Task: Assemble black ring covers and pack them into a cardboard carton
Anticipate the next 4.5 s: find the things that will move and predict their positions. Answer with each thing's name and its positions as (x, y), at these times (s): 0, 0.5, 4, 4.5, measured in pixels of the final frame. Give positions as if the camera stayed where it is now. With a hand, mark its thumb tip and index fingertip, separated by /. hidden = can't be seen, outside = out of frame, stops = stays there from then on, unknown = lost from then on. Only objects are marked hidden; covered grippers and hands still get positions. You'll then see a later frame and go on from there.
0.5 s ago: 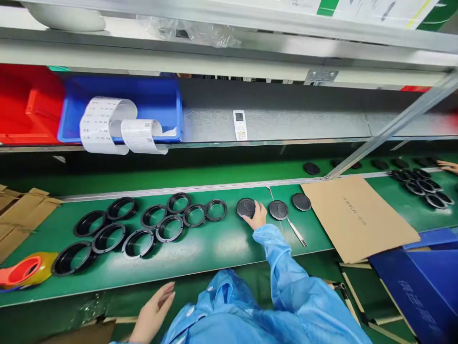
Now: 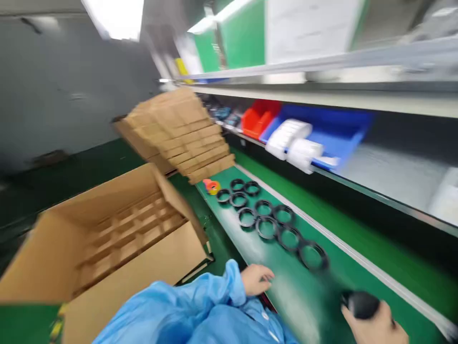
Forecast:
black round vent cover: (293, 272) (221, 251) hidden (181, 207)
black round vent cover: hidden hidden (401, 323) (295, 268)
left hand: (270, 289)/(275, 280) (232, 247)/(237, 239) (280, 279)/(274, 269) (291, 241)/(308, 257)

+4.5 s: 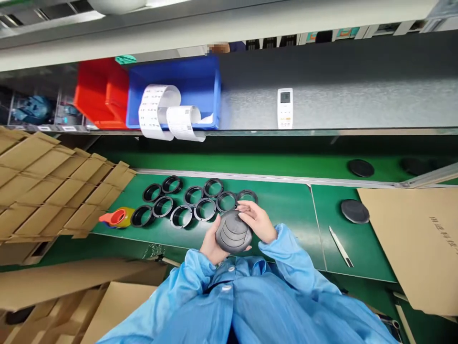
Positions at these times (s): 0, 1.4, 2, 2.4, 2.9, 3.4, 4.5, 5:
black round vent cover: (233, 232) (216, 238) (243, 203) (251, 206) (265, 213) stops
black round vent cover: (355, 211) (355, 211) (355, 211) (355, 211) (355, 211) (323, 191) (221, 247) (208, 244)
left hand: (220, 215)/(239, 215) (186, 230)/(219, 223) (202, 229)/(216, 228) (194, 254)/(201, 251) unknown
right hand: (241, 216)/(237, 208) (228, 229)/(217, 228) (228, 229)/(233, 198) (241, 217)/(246, 194) unknown

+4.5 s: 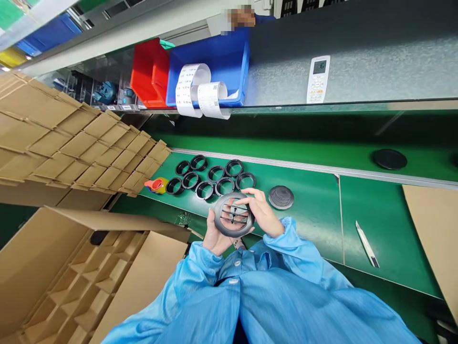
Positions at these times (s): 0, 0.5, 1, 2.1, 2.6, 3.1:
black round vent cover: (281, 198) (281, 198) (281, 198) (281, 198) (215, 225) (140, 256)
black round vent cover: (234, 214) (223, 212) (244, 180) (244, 223) (135, 283) (65, 297)
black plastic ring: (281, 200) (281, 200) (281, 200) (281, 200) (214, 228) (137, 259)
black plastic ring: (245, 182) (245, 182) hidden (242, 225) (126, 289) (54, 304)
left hand: (211, 207)/(235, 200) (204, 207)/(224, 202) (200, 211)/(211, 212) (235, 216)/(232, 213) (112, 289)/(115, 295) (35, 316)/(39, 318)
right hand: (250, 200)/(236, 204) (226, 222)/(221, 207) (232, 191)/(241, 170) (242, 229)/(243, 196) (231, 219)/(222, 194) (120, 273)/(82, 265)

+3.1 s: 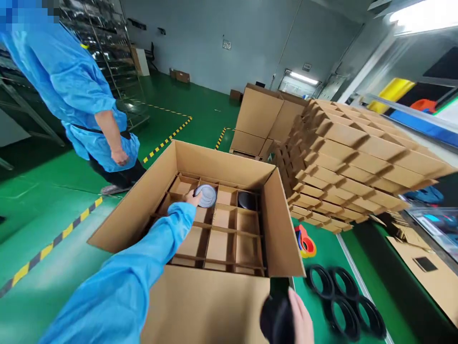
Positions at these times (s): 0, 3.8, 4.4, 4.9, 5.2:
black round vent cover: (278, 319) hidden outside stops
black round vent cover: (205, 196) hidden outside stops

